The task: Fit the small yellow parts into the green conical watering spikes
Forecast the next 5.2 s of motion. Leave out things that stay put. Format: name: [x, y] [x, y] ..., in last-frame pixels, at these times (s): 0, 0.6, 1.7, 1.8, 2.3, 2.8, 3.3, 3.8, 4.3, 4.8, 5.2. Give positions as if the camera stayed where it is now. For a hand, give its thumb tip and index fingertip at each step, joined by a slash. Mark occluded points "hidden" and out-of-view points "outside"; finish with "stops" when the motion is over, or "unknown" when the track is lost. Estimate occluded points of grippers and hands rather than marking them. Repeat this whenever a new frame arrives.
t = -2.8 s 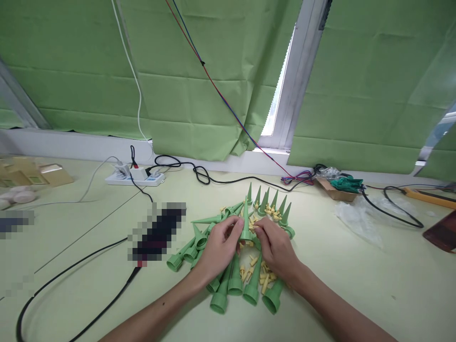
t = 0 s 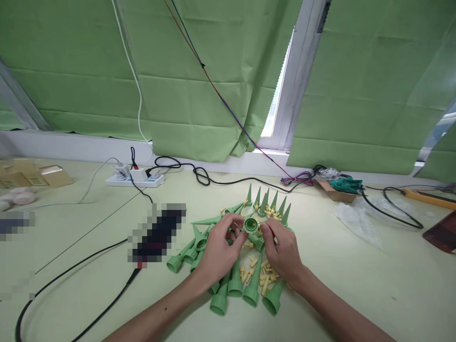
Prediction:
left hand: [249, 228]/[249, 227] [251, 225]/[247, 241] [248, 232]/[251, 223] [246, 232]/[248, 221] [251, 225]/[243, 240] [253, 230]/[245, 237] [251, 234]/[253, 231] [245, 221]/[243, 238] [249, 224]/[248, 239] [252, 232]/[250, 233] [249, 229]/[248, 230]

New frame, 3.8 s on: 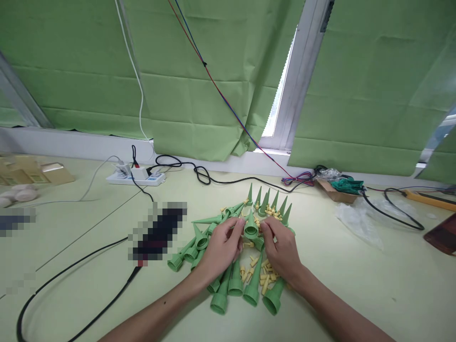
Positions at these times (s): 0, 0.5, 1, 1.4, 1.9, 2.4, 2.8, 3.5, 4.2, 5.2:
left hand: [245, 220]/[243, 237] [250, 223]/[249, 238] [253, 231]/[250, 233] [249, 229]/[248, 230] [245, 222]/[244, 235] [246, 223]/[245, 247] [254, 230]/[248, 241] [253, 232]/[252, 228] [250, 231]/[249, 224] [242, 217]/[243, 252]

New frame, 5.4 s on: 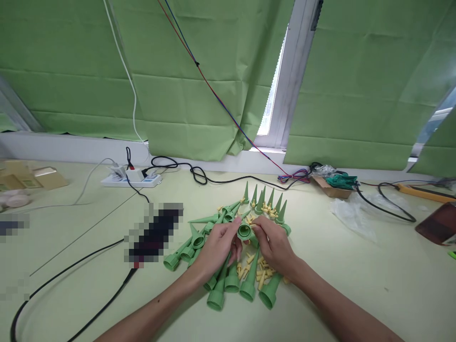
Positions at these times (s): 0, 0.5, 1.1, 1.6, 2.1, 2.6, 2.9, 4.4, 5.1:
green conical watering spike: [244, 231] [247, 231] [246, 224] [246, 226] [245, 226] [245, 221] [246, 227] [244, 223] [243, 228]
left hand: [242, 219]/[239, 252] [247, 226]/[241, 244] [252, 233]/[248, 236] [250, 233]/[248, 234] [249, 231]/[250, 221] [241, 219]/[243, 245] [244, 220]/[245, 247] [247, 231]/[247, 222] [243, 218]/[238, 238]
right hand: [255, 226]/[253, 236] [256, 225]/[259, 237] [257, 222]/[263, 235] [256, 223]/[262, 236] [256, 223]/[261, 236] [258, 220]/[260, 233] [257, 223]/[259, 237] [257, 221]/[263, 236] [255, 223]/[252, 232]

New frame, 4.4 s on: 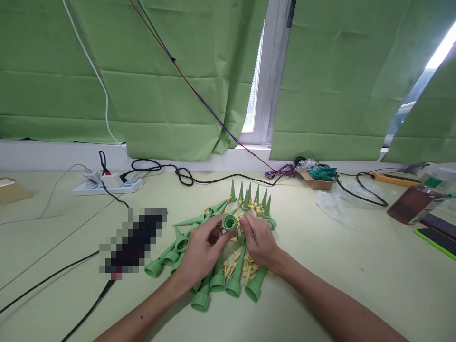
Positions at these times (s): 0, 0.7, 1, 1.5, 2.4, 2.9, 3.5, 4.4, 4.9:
green conical watering spike: [229, 223] [227, 228] [229, 231] [231, 223] [228, 221] [232, 226] [234, 233] [231, 227] [229, 226]
left hand: [232, 231]/[232, 221] [226, 218]/[222, 239] [227, 222]/[227, 243] [236, 234]/[234, 238] [232, 228]/[232, 216] [226, 221]/[227, 242] [232, 228]/[226, 243] [234, 233]/[235, 232] [229, 227]/[227, 227]
right hand: [241, 220]/[248, 234] [239, 222]/[237, 232] [239, 223]/[242, 235] [240, 221]/[246, 234] [240, 219]/[240, 229] [241, 219]/[237, 222] [241, 219]/[243, 230] [241, 221]/[246, 234] [240, 220]/[235, 227]

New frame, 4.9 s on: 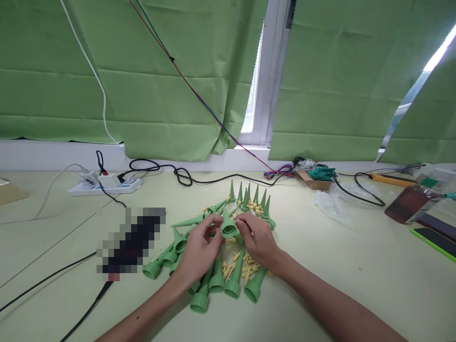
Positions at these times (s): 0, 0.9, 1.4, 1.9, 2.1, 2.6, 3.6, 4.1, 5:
green conical watering spike: [228, 227] [230, 230] [230, 222] [230, 225] [230, 222] [231, 233] [232, 234] [228, 235] [227, 237]
left hand: [228, 227]/[226, 228] [228, 223]/[228, 241] [235, 233]/[234, 233] [230, 231]/[235, 229] [229, 227]/[229, 213] [231, 222]/[231, 217] [229, 235]/[237, 222] [229, 224]/[230, 214] [230, 222]/[229, 218]
right hand: [239, 221]/[235, 228] [239, 221]/[241, 232] [240, 219]/[244, 233] [239, 218]/[245, 233] [241, 217]/[244, 230] [239, 221]/[244, 233] [240, 216]/[244, 235] [234, 219]/[242, 232] [234, 223]/[242, 236]

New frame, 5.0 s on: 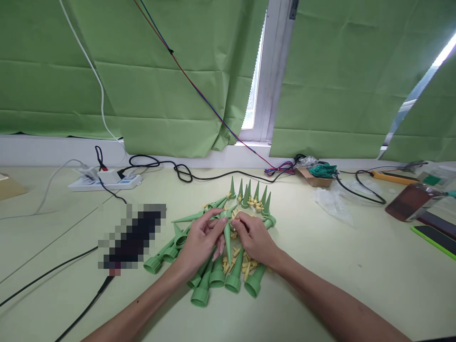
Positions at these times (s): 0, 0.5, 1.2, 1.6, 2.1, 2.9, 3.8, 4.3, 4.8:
green conical watering spike: [227, 233] [227, 233] [224, 236] [223, 238] [225, 241] [225, 243] [228, 233] [223, 237] [223, 237]
small yellow valve: [232, 224] [232, 224] [232, 229] [233, 233] [235, 234] [234, 234] [233, 225] [228, 228] [228, 229]
left hand: [230, 218]/[229, 214] [230, 220]/[230, 211] [229, 216]/[233, 211] [233, 221]/[242, 224] [235, 222]/[241, 220] [235, 220]/[240, 220] [230, 222]/[227, 216] [226, 223]/[223, 217] [225, 225]/[224, 219]
right hand: [234, 220]/[242, 233] [233, 219]/[241, 233] [233, 220]/[245, 234] [234, 221]/[244, 237] [234, 221]/[239, 239] [233, 221]/[240, 237] [245, 210]/[243, 221] [233, 237]/[233, 236] [235, 234]/[235, 238]

